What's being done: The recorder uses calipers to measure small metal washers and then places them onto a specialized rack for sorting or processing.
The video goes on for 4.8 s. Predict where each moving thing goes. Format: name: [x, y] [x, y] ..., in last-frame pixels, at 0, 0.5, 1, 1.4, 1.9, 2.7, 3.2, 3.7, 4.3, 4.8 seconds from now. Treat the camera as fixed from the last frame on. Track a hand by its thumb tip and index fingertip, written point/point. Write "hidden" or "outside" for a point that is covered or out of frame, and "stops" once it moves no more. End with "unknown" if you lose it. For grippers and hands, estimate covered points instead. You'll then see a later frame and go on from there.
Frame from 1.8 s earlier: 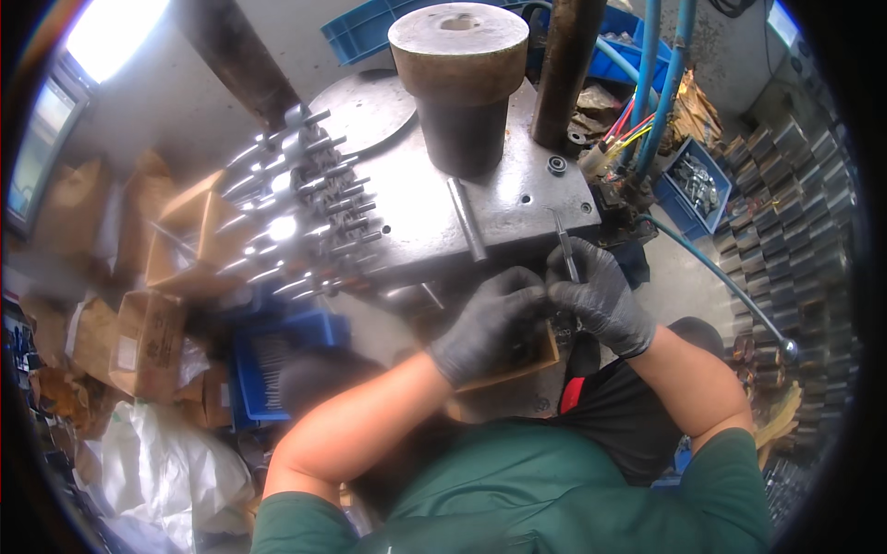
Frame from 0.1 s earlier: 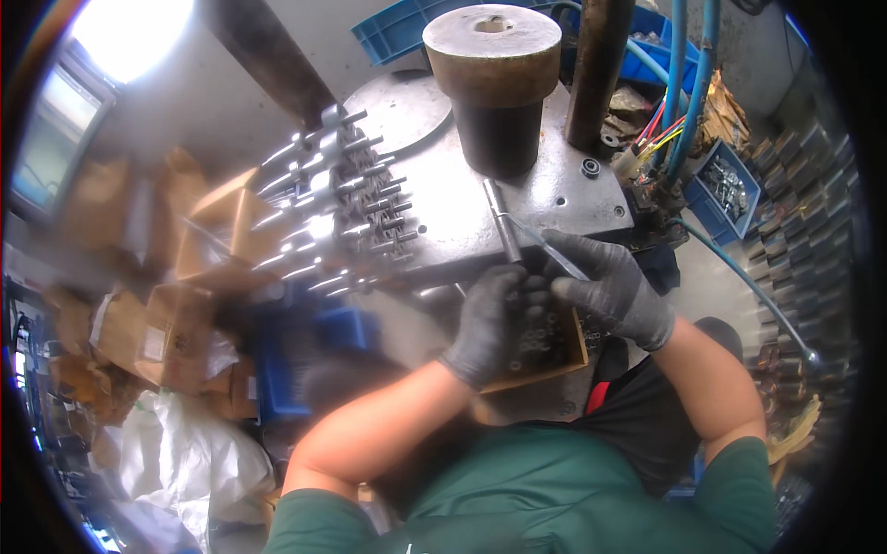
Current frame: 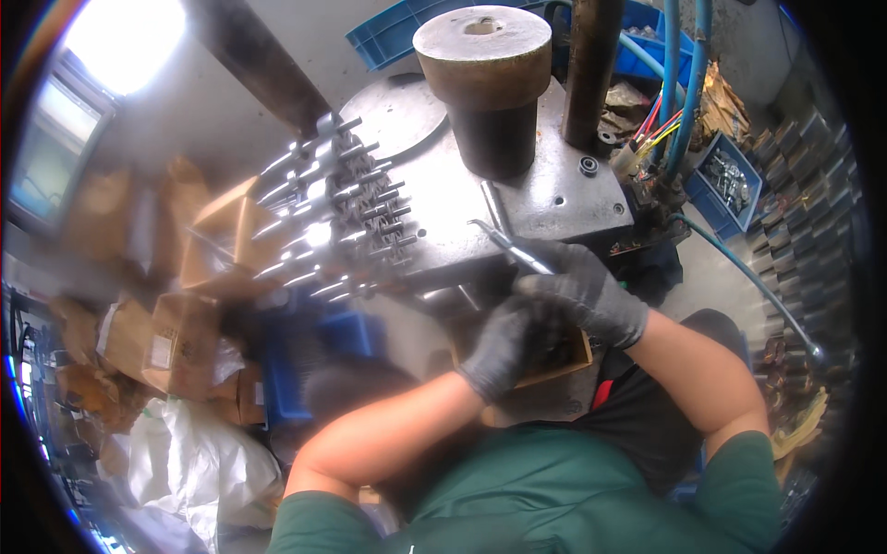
bent-nose metal pliers: [517, 253] [456, 266] [455, 264] [453, 268] [451, 271] [445, 267] [548, 212] [570, 270] [561, 270] [545, 226]
left hand: [538, 303]/[547, 300] [551, 348]/[559, 345] [557, 337]/[564, 332] [558, 344]/[562, 328] [558, 348]/[558, 331] [553, 342]/[557, 332] [544, 292]/[548, 292] [505, 253]/[518, 257] [510, 255]/[510, 260] [536, 275]/[551, 269]
right hand: [525, 289]/[506, 260] [451, 287]/[437, 263] [458, 290]/[441, 256] [453, 295]/[442, 256] [441, 295]/[435, 260] [445, 294]/[432, 269] [557, 265]/[530, 216] [599, 302]/[580, 247] [598, 290]/[569, 255] [548, 262]/[529, 212]

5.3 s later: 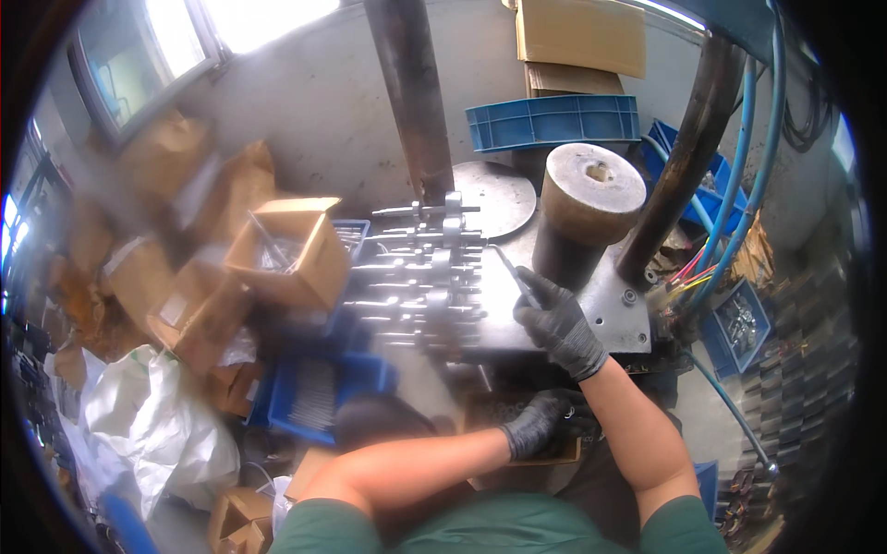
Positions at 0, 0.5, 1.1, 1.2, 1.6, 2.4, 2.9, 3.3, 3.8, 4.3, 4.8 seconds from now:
bent-nose metal pliers: [521, 283] [518, 276] [507, 275] [502, 276] [536, 297] [609, 372] [610, 367] [608, 369] [617, 367] [607, 361] [583, 365]
left hand: [580, 404]/[591, 401] [579, 400]/[585, 399] [576, 412]/[584, 407] [577, 410]/[584, 405] [579, 403]/[586, 398] [569, 370]/[570, 371] [573, 379]/[574, 372] [581, 391]/[578, 386] [581, 388]/[584, 386] [572, 368]/[571, 365] [556, 344]/[553, 343]
right hand: [515, 314]/[515, 274] [518, 304]/[507, 263] [504, 303]/[502, 254] [496, 308]/[494, 259] [544, 325]/[522, 298] [597, 399]/[597, 372] [592, 396]/[593, 373] [591, 397]/[592, 387] [596, 391]/[598, 377] [593, 391]/[601, 351] [604, 399]/[596, 355]

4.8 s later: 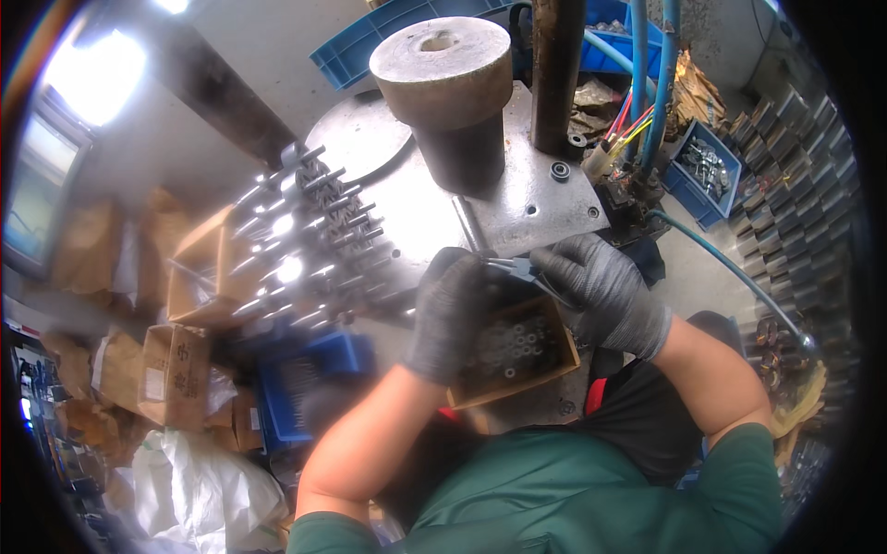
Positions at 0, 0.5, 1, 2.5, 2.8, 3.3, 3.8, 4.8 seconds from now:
bent-nose metal pliers: [527, 271] [520, 268] [517, 262] [396, 232] [393, 236] [396, 247] [534, 225] [549, 264]
left hand: [479, 260]/[478, 259] [474, 260]/[475, 260] [459, 260]/[467, 258] [534, 323]/[539, 320] [533, 332]/[537, 324] [529, 332]/[531, 317] [502, 292]/[511, 286] [540, 313]/[534, 300]
right hand: [569, 301]/[535, 255] [561, 295]/[528, 254] [551, 287]/[518, 243] [406, 258]/[380, 219] [401, 268]/[378, 221] [391, 269]/[374, 227] [537, 274]/[515, 234] [548, 301]/[544, 279]

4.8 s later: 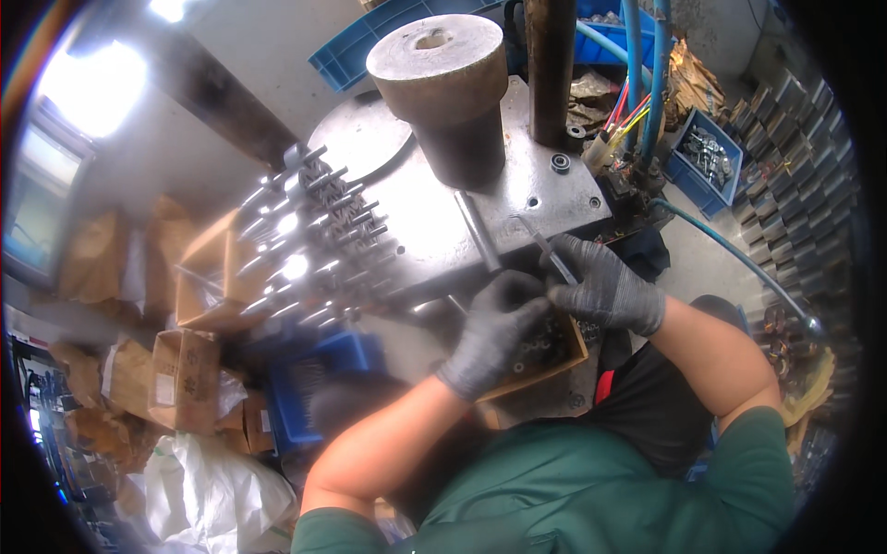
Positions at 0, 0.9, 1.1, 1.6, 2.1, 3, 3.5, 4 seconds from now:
bent-nose metal pliers: [552, 255] [571, 234] [570, 237] [551, 258] [534, 265] [421, 238] [414, 232] [412, 231]
left hand: [545, 304]/[538, 291] [532, 301]/[536, 288] [534, 291]/[537, 287] [484, 256]/[500, 262] [474, 253]/[479, 260] [542, 331]/[552, 328] [542, 320]/[554, 318] [539, 315]/[552, 317]
right hand: [552, 291]/[547, 271] [557, 282]/[549, 254] [553, 286]/[546, 257] [565, 300]/[542, 237] [567, 280]/[535, 247] [431, 262]/[420, 234] [427, 252]/[409, 225] [427, 254]/[405, 225]

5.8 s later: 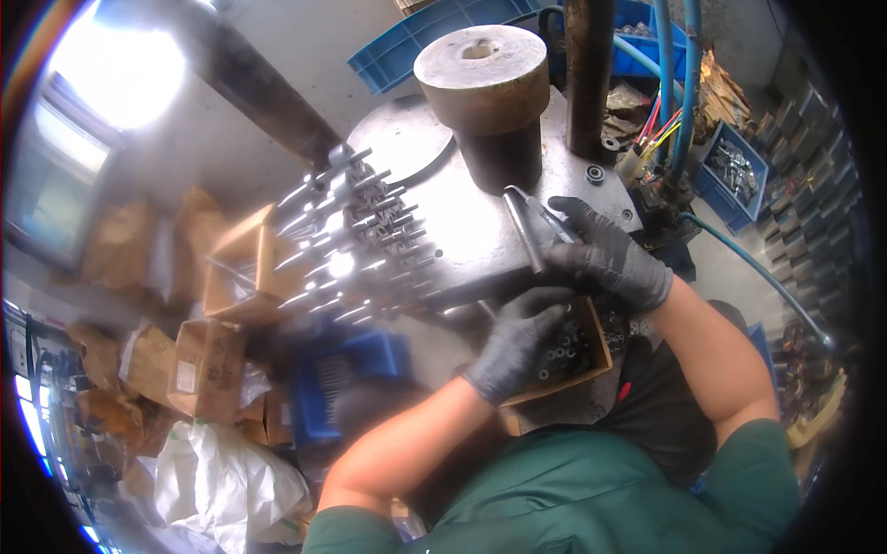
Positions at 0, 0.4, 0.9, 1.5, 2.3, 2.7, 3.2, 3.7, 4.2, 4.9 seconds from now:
bent-nose metal pliers: [553, 223] [585, 262] [569, 279] [559, 275] [453, 241] [453, 238] [451, 243] [451, 248] [559, 218] [590, 276]
left hand: [560, 306]/[565, 293] [510, 273]/[522, 266] [518, 276]/[519, 266] [504, 266]/[512, 260] [554, 317]/[573, 319] [561, 321]/[578, 316] [566, 326]/[579, 323] [565, 325]/[569, 322] [533, 298]/[550, 290] [531, 270]/[543, 267]
right hand: [548, 261]/[546, 216] [617, 286]/[590, 244] [614, 302]/[580, 267] [602, 298]/[570, 267] [457, 258]/[462, 256] [456, 247]/[465, 260] [452, 256]/[459, 257] [444, 258]/[449, 247] [566, 255]/[553, 212] [613, 304]/[603, 255]

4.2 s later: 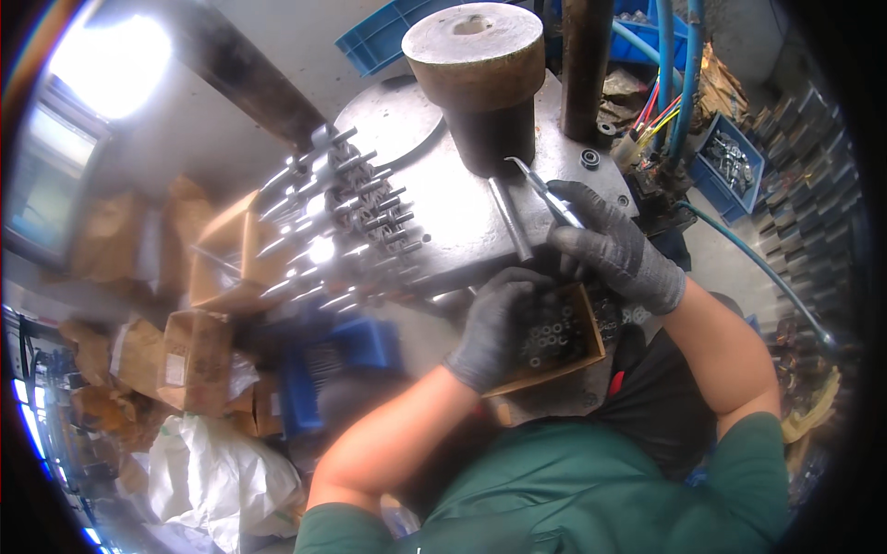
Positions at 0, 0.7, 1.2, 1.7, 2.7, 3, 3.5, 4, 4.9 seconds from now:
bent-nose metal pliers: [553, 202] [585, 263] [576, 267] [568, 262] [431, 164] [420, 151] [417, 149] [418, 159] [466, 169]
left hand: [525, 284]/[543, 277] [523, 256]/[535, 253] [524, 255]/[526, 260] [509, 250]/[523, 256] [567, 313]/[574, 303] [556, 298]/[566, 298] [556, 295]/[561, 288] [555, 300]/[563, 294] [546, 289]/[550, 288]
right hand: [561, 241]/[547, 196] [609, 292]/[599, 241] [609, 290]/[585, 255] [604, 288]/[578, 251] [439, 190]/[420, 162] [436, 180]/[412, 150] [434, 178]/[407, 148] [425, 181]/[406, 151] [461, 207]/[458, 160]

